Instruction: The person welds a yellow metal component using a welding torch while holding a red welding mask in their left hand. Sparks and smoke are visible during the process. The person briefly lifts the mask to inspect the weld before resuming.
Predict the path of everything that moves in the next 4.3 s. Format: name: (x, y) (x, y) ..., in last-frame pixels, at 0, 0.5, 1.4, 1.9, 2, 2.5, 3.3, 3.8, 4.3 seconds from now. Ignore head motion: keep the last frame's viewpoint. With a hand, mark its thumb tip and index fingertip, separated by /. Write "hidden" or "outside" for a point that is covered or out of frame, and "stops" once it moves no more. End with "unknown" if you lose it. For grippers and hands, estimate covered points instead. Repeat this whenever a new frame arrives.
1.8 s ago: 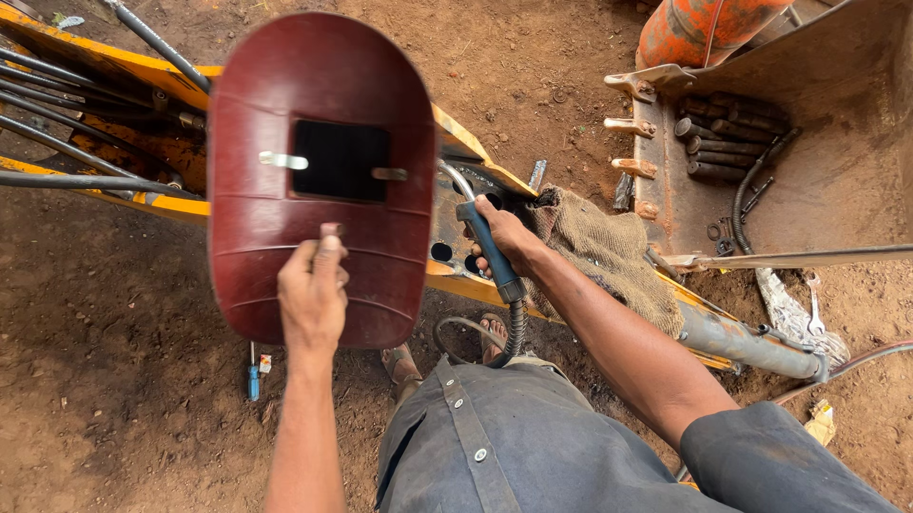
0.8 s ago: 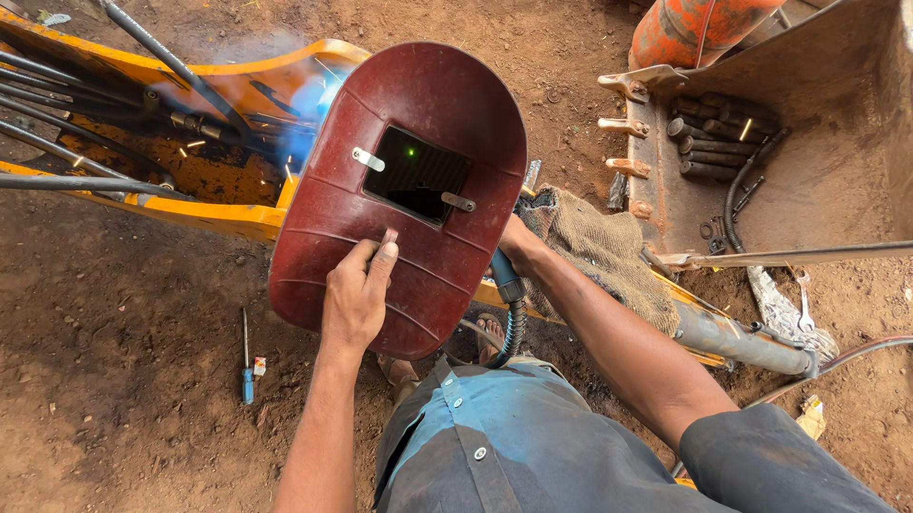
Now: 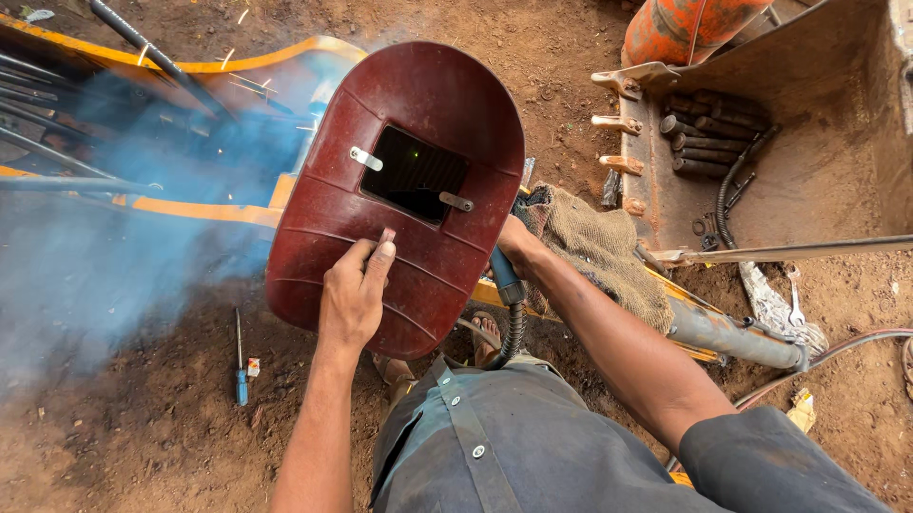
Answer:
red welding mask: (397, 200) (372, 191) (259, 184) (268, 185) (270, 185) (367, 195) (389, 203) (389, 202) (256, 188)
welding torch with blue handle: (502, 268) (494, 249) (495, 254) (482, 253) (481, 252) (484, 260) (497, 271) (499, 273) (495, 253)
left hand: (389, 240)/(388, 268) (370, 237)/(373, 265) (280, 243)/(305, 270) (288, 244)/(312, 268) (290, 242)/(313, 268) (362, 243)/(365, 266) (383, 244)/(381, 273) (382, 246)/(381, 275) (283, 243)/(309, 266)
right hand: (480, 217)/(473, 234) (493, 203)/(478, 237) (497, 213)/(478, 251) (481, 211)/(466, 249) (478, 211)/(466, 250) (472, 205)/(460, 242) (467, 227)/(465, 241) (470, 229)/(468, 246) (498, 214)/(478, 250)

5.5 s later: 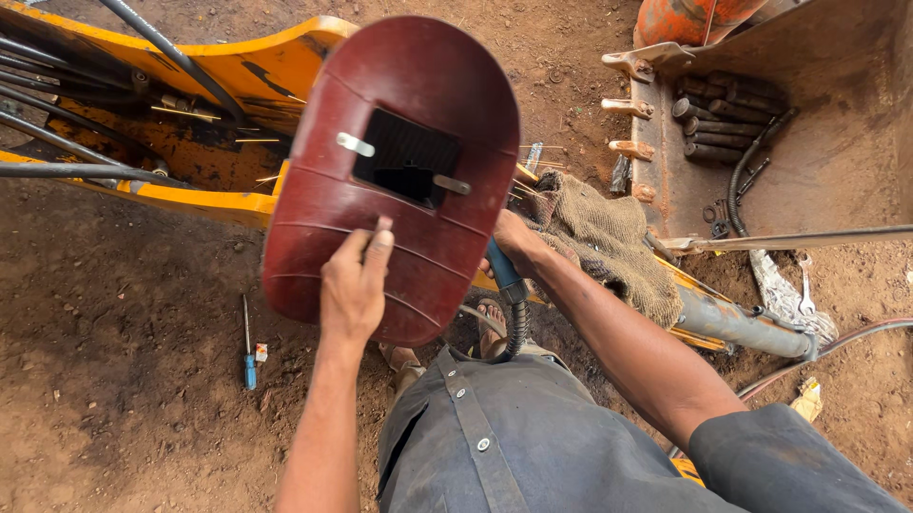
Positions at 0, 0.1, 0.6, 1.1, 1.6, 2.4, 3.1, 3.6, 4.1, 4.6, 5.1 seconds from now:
red welding mask: (391, 181) (405, 185) (403, 191) (403, 191) (401, 192) (287, 168) (275, 170) (298, 169) (391, 180) stops
welding torch with blue handle: (499, 259) (504, 267) (504, 271) (507, 269) (507, 265) (498, 242) (495, 241) (484, 239) (497, 260) stops
left hand: (384, 229)/(388, 254) (397, 232)/(398, 253) (397, 236)/(394, 258) (394, 238)/(396, 264) (395, 237)/(395, 262) (311, 227)/(335, 252) (296, 229)/(323, 255) (316, 227)/(335, 252) (385, 232)/(386, 256) stops
right hand: (481, 207)/(471, 233) (465, 220)/(461, 231) (464, 214)/(459, 214) (475, 216)/(471, 230) (481, 221)/(478, 229) (501, 199)/(481, 236) (498, 204)/(479, 238) (485, 198)/(469, 235) (482, 208)/(471, 230) (489, 207)/(475, 232) (487, 210)/(479, 230)

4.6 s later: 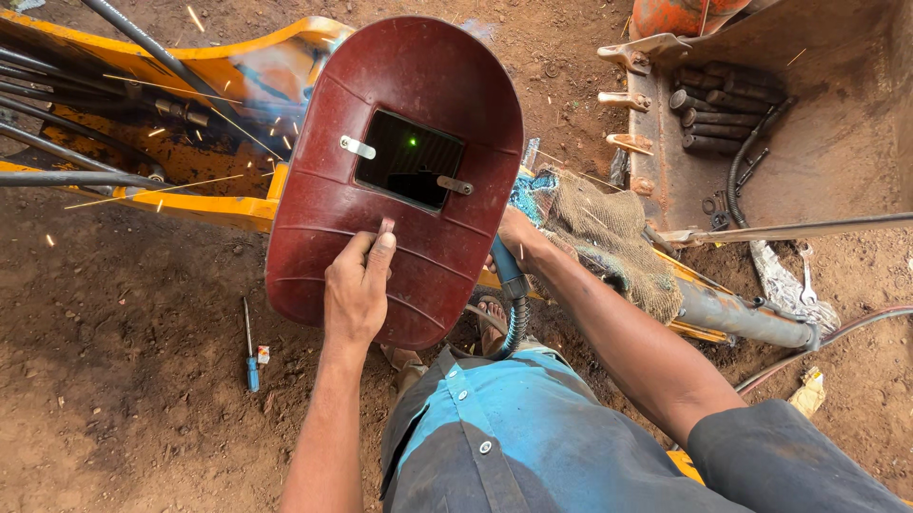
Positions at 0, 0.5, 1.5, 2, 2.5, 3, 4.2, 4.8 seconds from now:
red welding mask: (395, 182) (392, 184) (246, 184) (273, 182) (262, 165) (271, 154) (413, 176) (421, 184)
welding torch with blue handle: (504, 258) (502, 254) (523, 253) (521, 249) (507, 261) (498, 263) (500, 284) (502, 292)
left hand: (389, 233)/(391, 255) (386, 233)/(389, 260) (273, 244)/(301, 268) (305, 246)/(332, 267) (289, 232)/(320, 255) (289, 216)/(318, 244) (396, 226)/(397, 254) (407, 230)/(402, 253)
right hand: (489, 203)/(475, 228) (487, 206)/(479, 227) (533, 210)/(506, 240) (529, 209)/(505, 243) (516, 226)/(492, 259) (508, 230)/(485, 262) (492, 232)/(479, 246) (489, 245)/(478, 253)

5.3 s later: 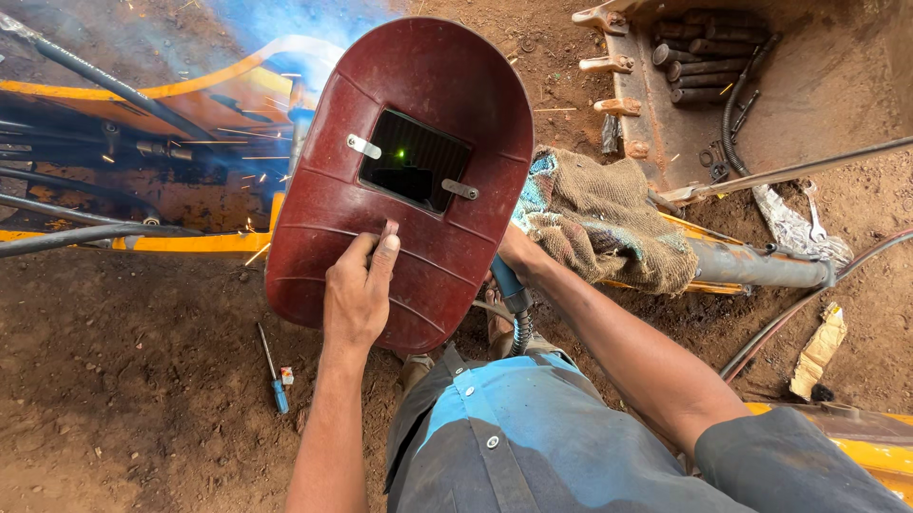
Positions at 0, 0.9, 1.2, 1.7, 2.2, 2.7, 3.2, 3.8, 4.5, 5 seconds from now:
red welding mask: (399, 185) (397, 188) (398, 188) (343, 166) (235, 179) (248, 179) (268, 170) (260, 173) (285, 163) (418, 185)
welding torch with blue handle: (504, 276) (506, 269) (507, 267) (497, 244) (508, 252) (509, 254) (494, 252) (503, 258) (500, 256) (508, 279)
left hand: (393, 234)/(395, 261) (392, 237)/(395, 267) (391, 236)/(394, 265) (346, 229)/(361, 248) (263, 241)/(297, 262) (276, 243)/(307, 263) (294, 234)/(320, 259) (285, 235)/(315, 258) (304, 226)/(330, 254) (408, 232)/(407, 259)
right hand: (483, 225)/(476, 240) (496, 216)/(486, 236) (494, 213)/(485, 233) (499, 203)/(481, 238) (517, 216)/(496, 249) (518, 218)/(495, 250) (502, 219)/(481, 251) (515, 228)/(491, 252) (509, 224)/(486, 252) (504, 223)/(486, 252)

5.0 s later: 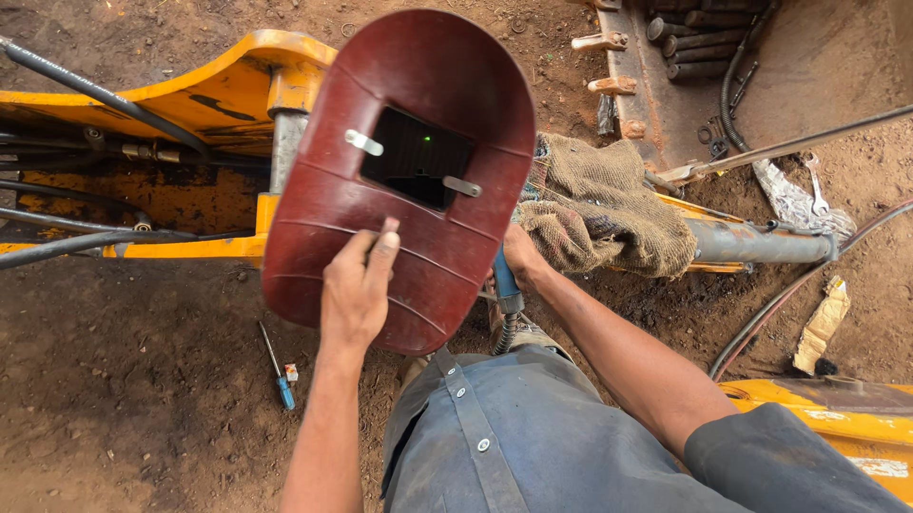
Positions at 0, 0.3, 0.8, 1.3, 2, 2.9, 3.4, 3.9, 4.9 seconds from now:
red welding mask: (399, 182) (407, 184) (400, 184) (396, 185) (393, 185) (391, 190) (336, 174) (266, 170) (407, 185)
welding torch with blue handle: (502, 271) (506, 278) (502, 277) (501, 277) (500, 276) (496, 278) (485, 243) (499, 246) (510, 276)
left hand: (391, 232)/(393, 258) (397, 232)/(398, 256) (392, 231)/(394, 260) (389, 231)/(390, 259) (386, 231)/(389, 264) (383, 235)/(387, 269) (341, 232)/(361, 255) (290, 231)/(318, 255) (398, 233)/(397, 256)
right hand: (495, 215)/(479, 244) (490, 214)/(478, 222) (491, 217)/(482, 229) (489, 218)/(478, 229) (483, 216)/(475, 228) (477, 220)/(476, 230) (486, 208)/(470, 235) (506, 213)/(484, 244) (504, 216)/(491, 233)

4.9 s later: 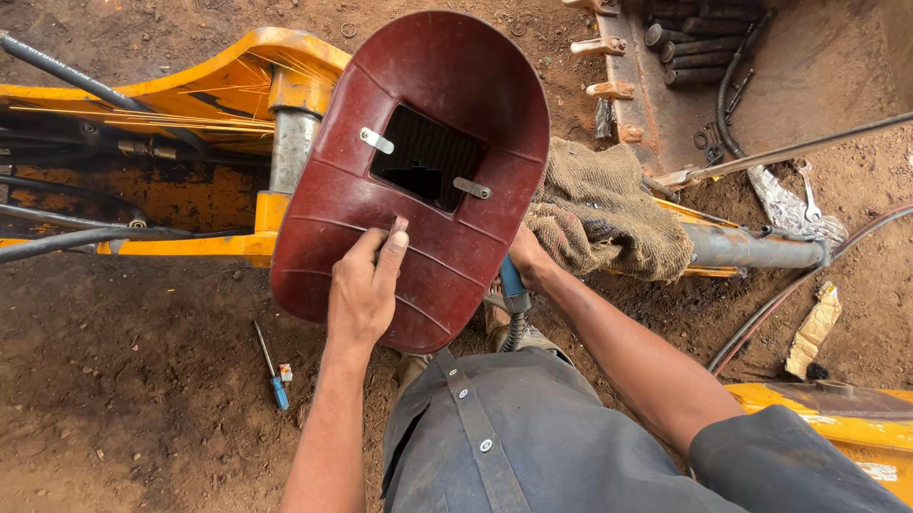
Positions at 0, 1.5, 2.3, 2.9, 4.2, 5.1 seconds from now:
red welding mask: (411, 182) (397, 183) (395, 183) (395, 185) (269, 191) (426, 185)
welding torch with blue handle: (509, 275) (504, 271) (501, 273) (500, 273) (516, 233) (531, 262)
left hand: (401, 231)/(399, 254) (390, 231)/(390, 263) (388, 232)/(391, 263) (388, 235)/(391, 265) (307, 257)/(332, 276) (422, 237)/(420, 259)
right hand: (505, 216)/(491, 232) (489, 214)/(476, 229) (482, 216)/(475, 228) (478, 217)/(472, 228) (519, 195)/(498, 231) (502, 206)/(494, 223)

